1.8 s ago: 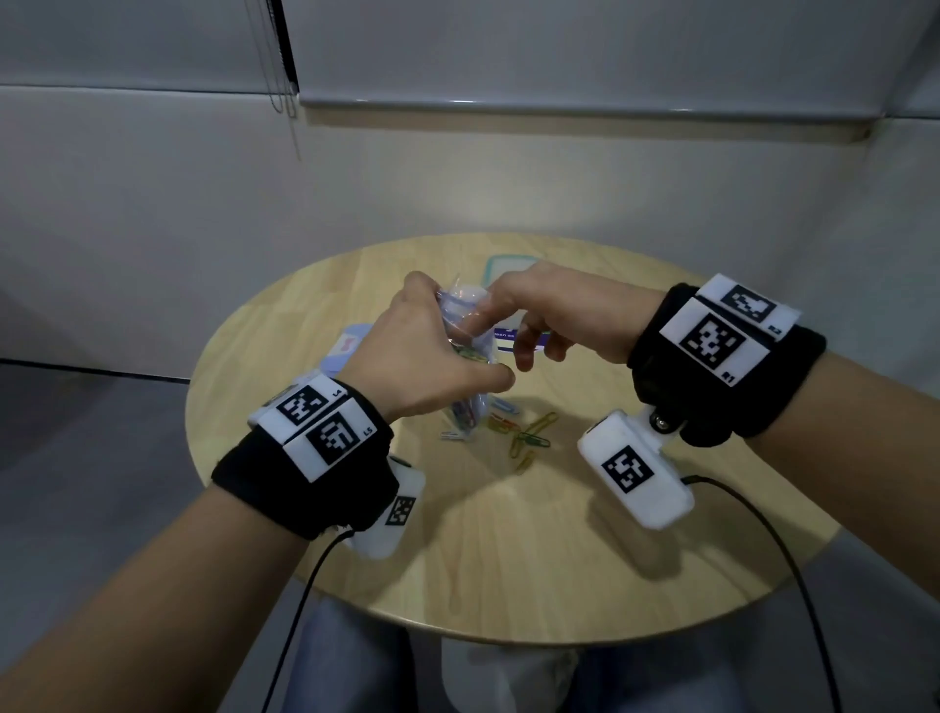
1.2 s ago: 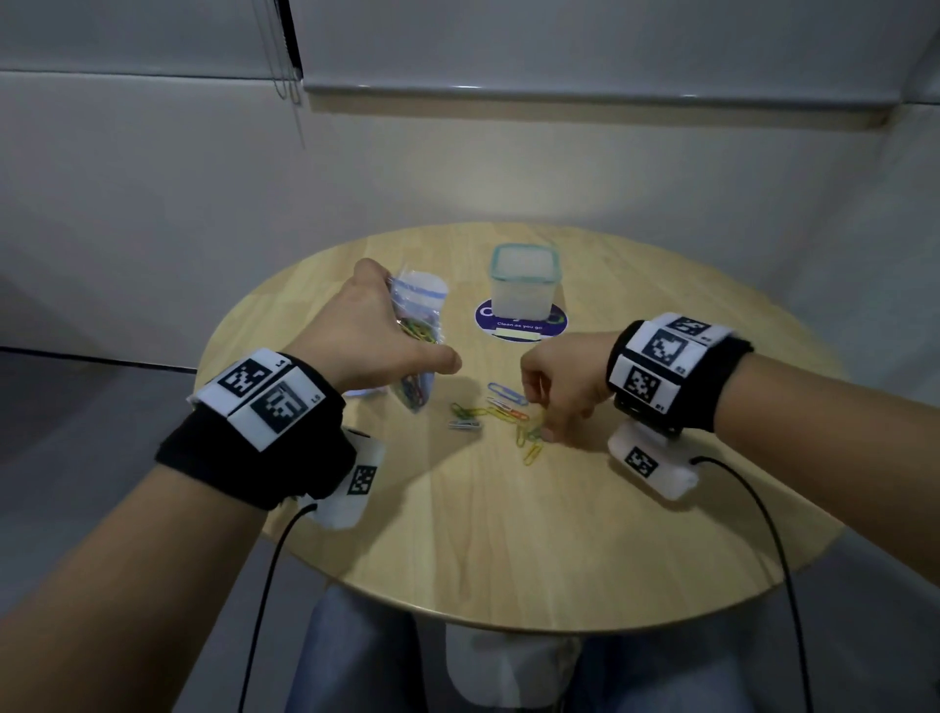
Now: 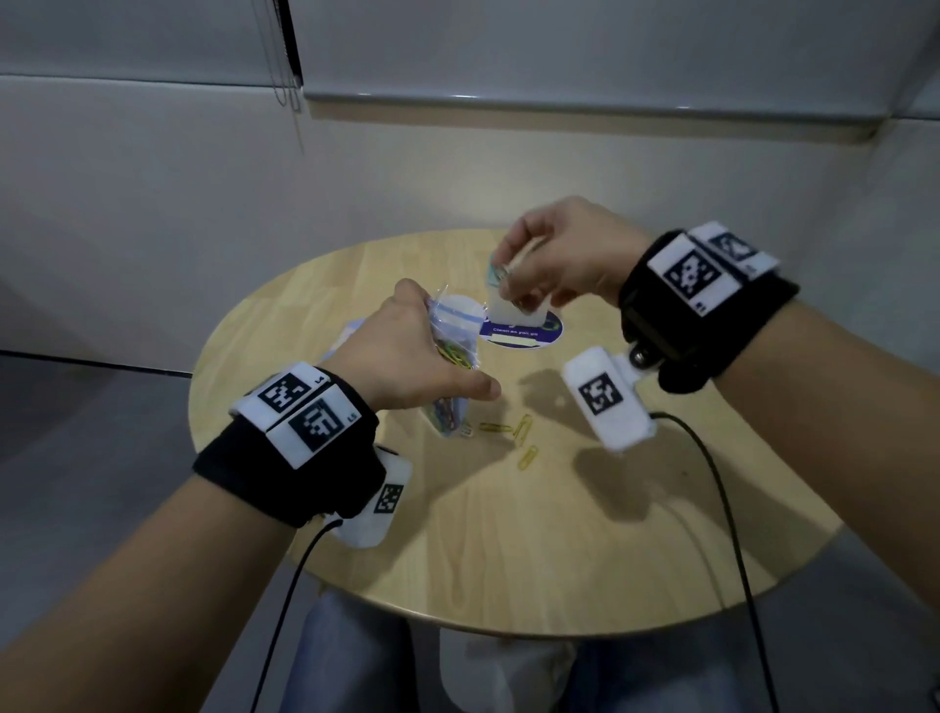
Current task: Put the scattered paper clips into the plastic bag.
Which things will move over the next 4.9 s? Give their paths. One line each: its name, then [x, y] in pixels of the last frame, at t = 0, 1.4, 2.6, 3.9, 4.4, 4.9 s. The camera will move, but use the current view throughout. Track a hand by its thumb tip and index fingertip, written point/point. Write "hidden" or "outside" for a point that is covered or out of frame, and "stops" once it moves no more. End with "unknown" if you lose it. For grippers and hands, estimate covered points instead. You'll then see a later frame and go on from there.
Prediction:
clear zip bag of paper clips: [454, 360] [430, 354] [403, 363] [408, 341] [392, 344] [449, 354]
yellow paper clips: [517, 437] [504, 443] [471, 433] hidden hidden hidden
green and white paper clips: [458, 429] [458, 429] [458, 429] [458, 429] [447, 426] [485, 263]
left hand: [500, 384]/[435, 321] [474, 377]/[413, 312] [443, 387]/[387, 322] [457, 371]/[390, 301] [436, 371]/[372, 303] [495, 383]/[423, 312]
right hand: [505, 295]/[500, 271] [524, 447]/[519, 441] [488, 429]/[493, 430] [464, 389]/[492, 382] [450, 424]/[454, 410] [490, 278]/[496, 284]

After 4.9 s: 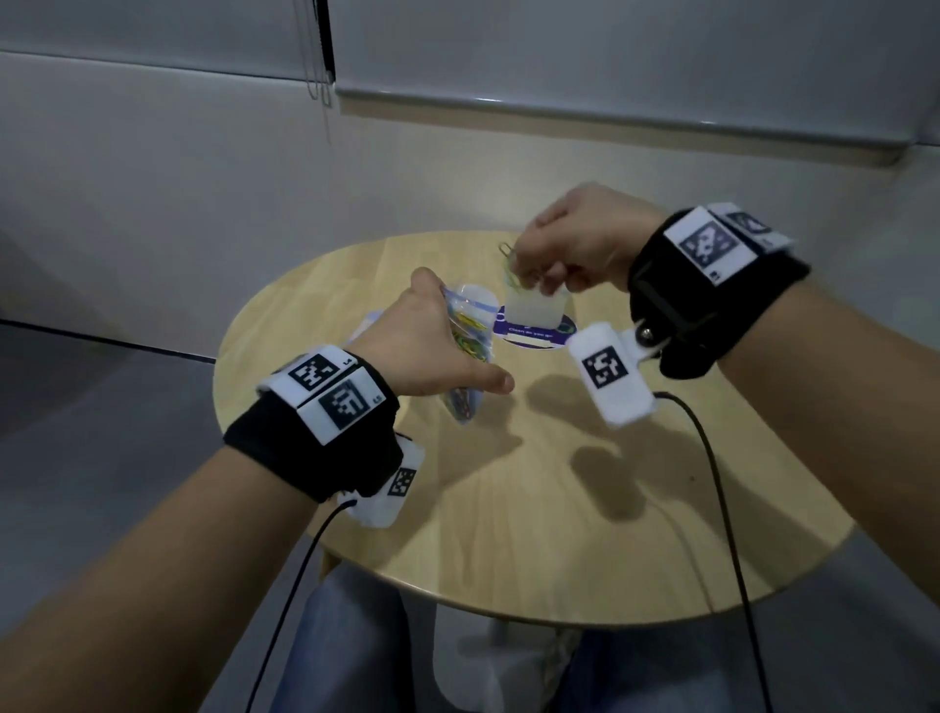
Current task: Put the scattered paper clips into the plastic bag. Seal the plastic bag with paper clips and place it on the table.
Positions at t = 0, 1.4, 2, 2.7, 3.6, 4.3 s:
clear zip bag of paper clips: [470, 347] [526, 367] [531, 350] [523, 356] [539, 363] [540, 339]
left hand: [514, 377]/[447, 305] [527, 364]/[538, 345] [526, 333]/[546, 321] [506, 311]/[521, 317] [526, 398]/[542, 361] [529, 337]/[552, 307]
right hand: [516, 276]/[520, 283] [543, 355]/[537, 339] [537, 336]/[532, 295] [536, 313]/[526, 298] [532, 370]/[518, 356] [561, 312]/[558, 293]

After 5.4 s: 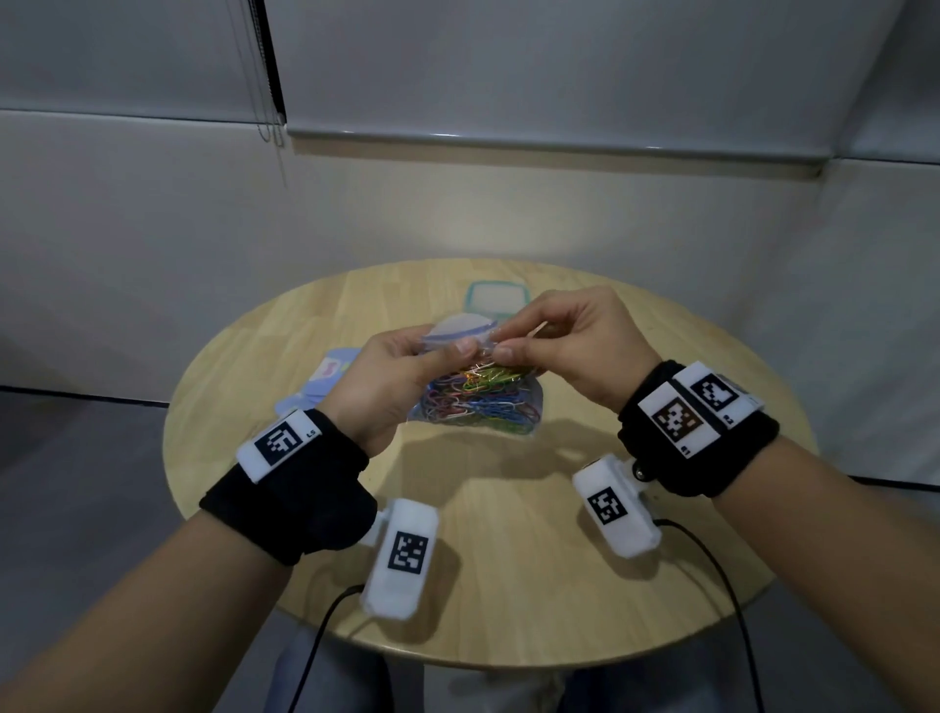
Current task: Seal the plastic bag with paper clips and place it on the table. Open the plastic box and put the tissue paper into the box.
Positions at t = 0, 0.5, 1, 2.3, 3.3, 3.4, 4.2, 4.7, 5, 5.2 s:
clear zip bag of paper clips: [482, 382] [484, 403] [483, 419] [490, 425] [493, 425] [496, 429] [559, 414] stops
translucent plastic box: [497, 326] [497, 326] [497, 326] [497, 326] [497, 326] [497, 326] [490, 325] [461, 409] [476, 441] [474, 445]
clear lid with teal rim: [496, 298] [496, 298] [496, 298] [496, 298] [496, 298] [496, 298] [492, 296] [461, 362] [474, 392] [473, 395]
left hand: [474, 347]/[483, 341] [483, 372]/[483, 367] [479, 396]/[486, 390] [475, 380]/[467, 389] [463, 368]/[452, 379] [476, 357]/[464, 368] [380, 413]/[367, 397] [382, 430]/[371, 415] [408, 364]/[397, 395] [430, 370]/[425, 407]
right hand: [495, 352]/[495, 337] [497, 359]/[514, 375] [518, 383]/[523, 393] [511, 385]/[515, 393] [523, 413]/[553, 418] [491, 410]/[502, 412] [504, 327]/[509, 289] [457, 421]/[443, 368] [499, 345]/[518, 346] [498, 407]/[509, 417]

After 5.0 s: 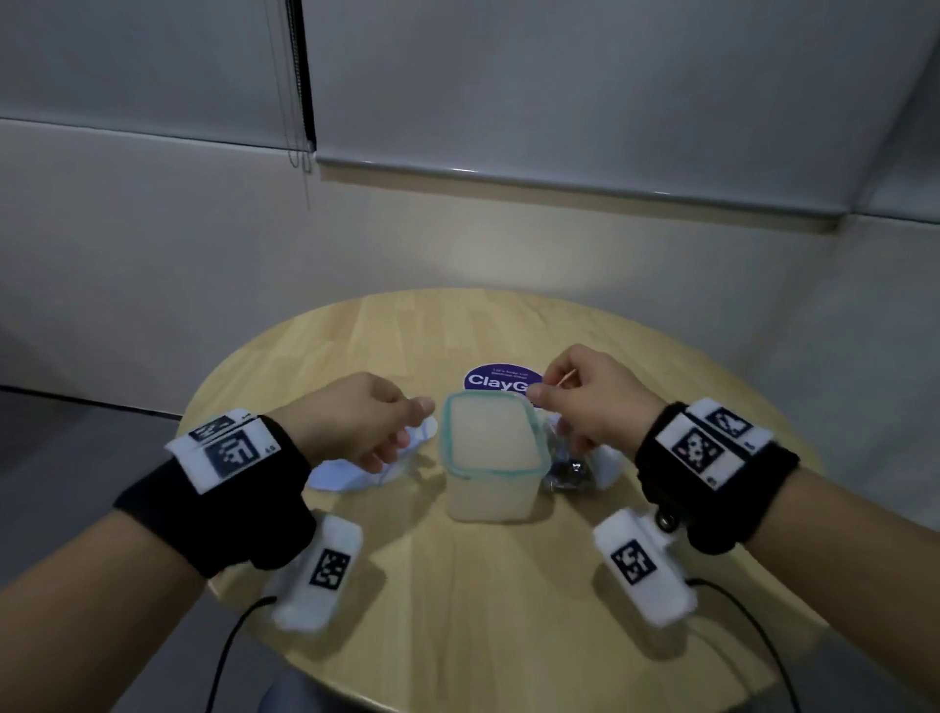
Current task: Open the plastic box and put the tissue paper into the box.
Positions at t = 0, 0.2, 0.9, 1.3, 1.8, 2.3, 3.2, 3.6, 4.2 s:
translucent plastic box: [493, 485] [492, 490] [494, 526] [503, 538] [507, 524] [485, 537] stops
clear lid with teal rim: [493, 434] [493, 437] [497, 467] [513, 481] [503, 477] [475, 403] [511, 418] [498, 437] [498, 437]
blue penguin tissue paper: [367, 462] [367, 462] [367, 462] [367, 462] [367, 462] [367, 462] [388, 427] [402, 370] [472, 413]
left hand: [429, 401]/[414, 431] [451, 409]/[442, 446] [456, 442]/[425, 444] [478, 558]/[503, 477] [450, 503]/[475, 507] [432, 372]/[469, 346] [373, 462]/[379, 433] [356, 365]/[366, 375] [437, 363]/[437, 359]
right hand: [522, 388]/[540, 389] [517, 451]/[528, 462] [517, 463]/[551, 488] [498, 425]/[503, 428] [498, 433]/[499, 445] [491, 398]/[467, 355] [525, 403]/[523, 371] [502, 396]/[519, 344] [508, 401]/[492, 361]

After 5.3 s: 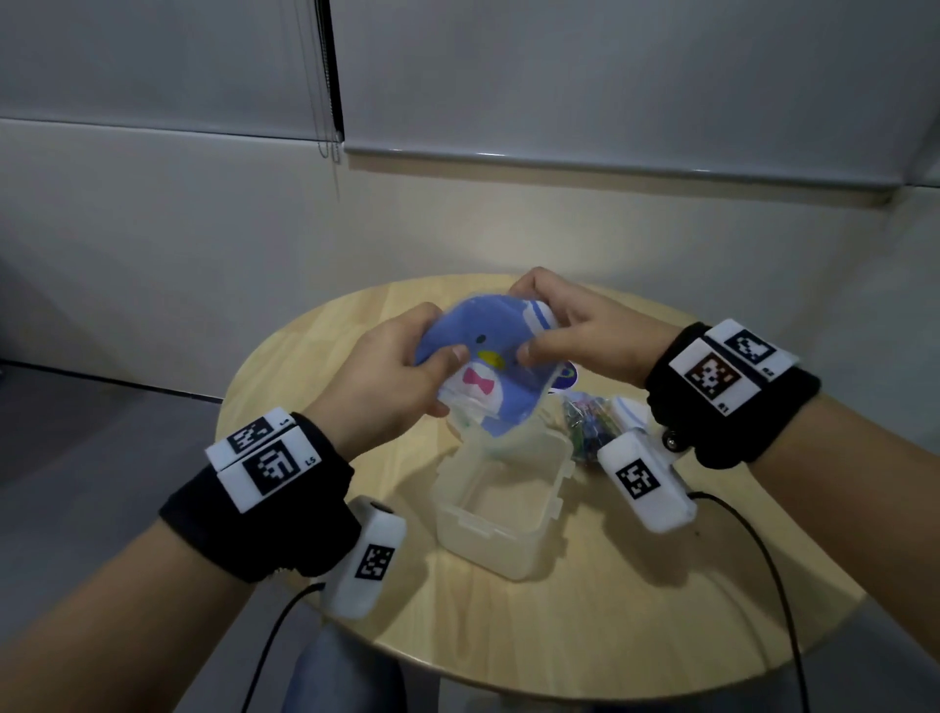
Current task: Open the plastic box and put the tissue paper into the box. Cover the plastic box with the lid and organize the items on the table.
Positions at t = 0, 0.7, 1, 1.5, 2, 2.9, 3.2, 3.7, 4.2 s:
translucent plastic box: [502, 503] [502, 503] [502, 503] [502, 503] [485, 528] [460, 469] [446, 465] [429, 466] [413, 465]
clear lid with teal rim: [510, 399] [510, 399] [510, 399] [510, 399] [510, 399] [499, 402] [476, 368] [429, 413] [413, 420]
blue penguin tissue paper: [489, 360] [504, 465] [495, 474] [497, 517] [482, 455] [455, 450] [443, 443] hidden hidden
left hand: [466, 343]/[461, 342] [465, 487]/[492, 494] [473, 454]/[467, 412] [497, 481]/[489, 464] [487, 489]/[482, 489] [440, 501]/[423, 505] [425, 494]/[430, 480] [388, 480]/[374, 442] [386, 411]/[377, 423]
right hand: [512, 360]/[514, 317] [559, 444]/[539, 460] [546, 452]/[519, 471] [524, 514]/[498, 513] [492, 544]/[479, 516] [514, 418]/[547, 403] [496, 351]/[504, 347] [454, 471]/[435, 430] [444, 488]/[409, 442]

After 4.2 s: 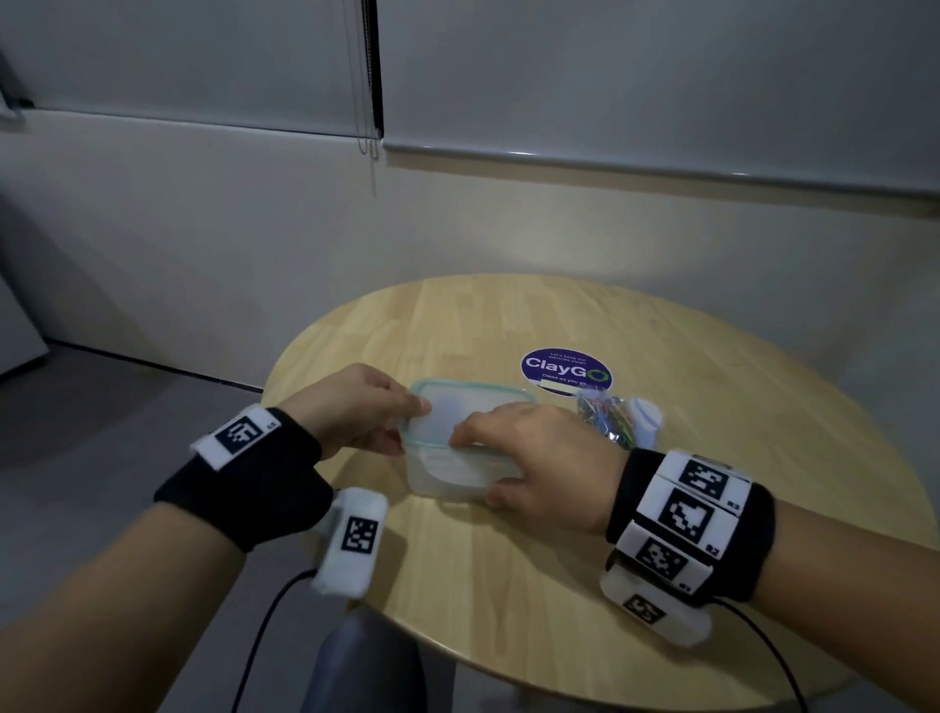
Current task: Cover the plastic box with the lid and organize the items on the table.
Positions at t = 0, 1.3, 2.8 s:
translucent plastic box: [464, 460] [482, 461] [506, 430]
clear lid with teal rim: [467, 416] [479, 421] [505, 398]
left hand: [426, 406]/[416, 418] [441, 427]/[455, 370] [484, 403]/[456, 398]
right hand: [484, 485]/[450, 437] [499, 485]/[492, 404] [623, 435]/[607, 380]

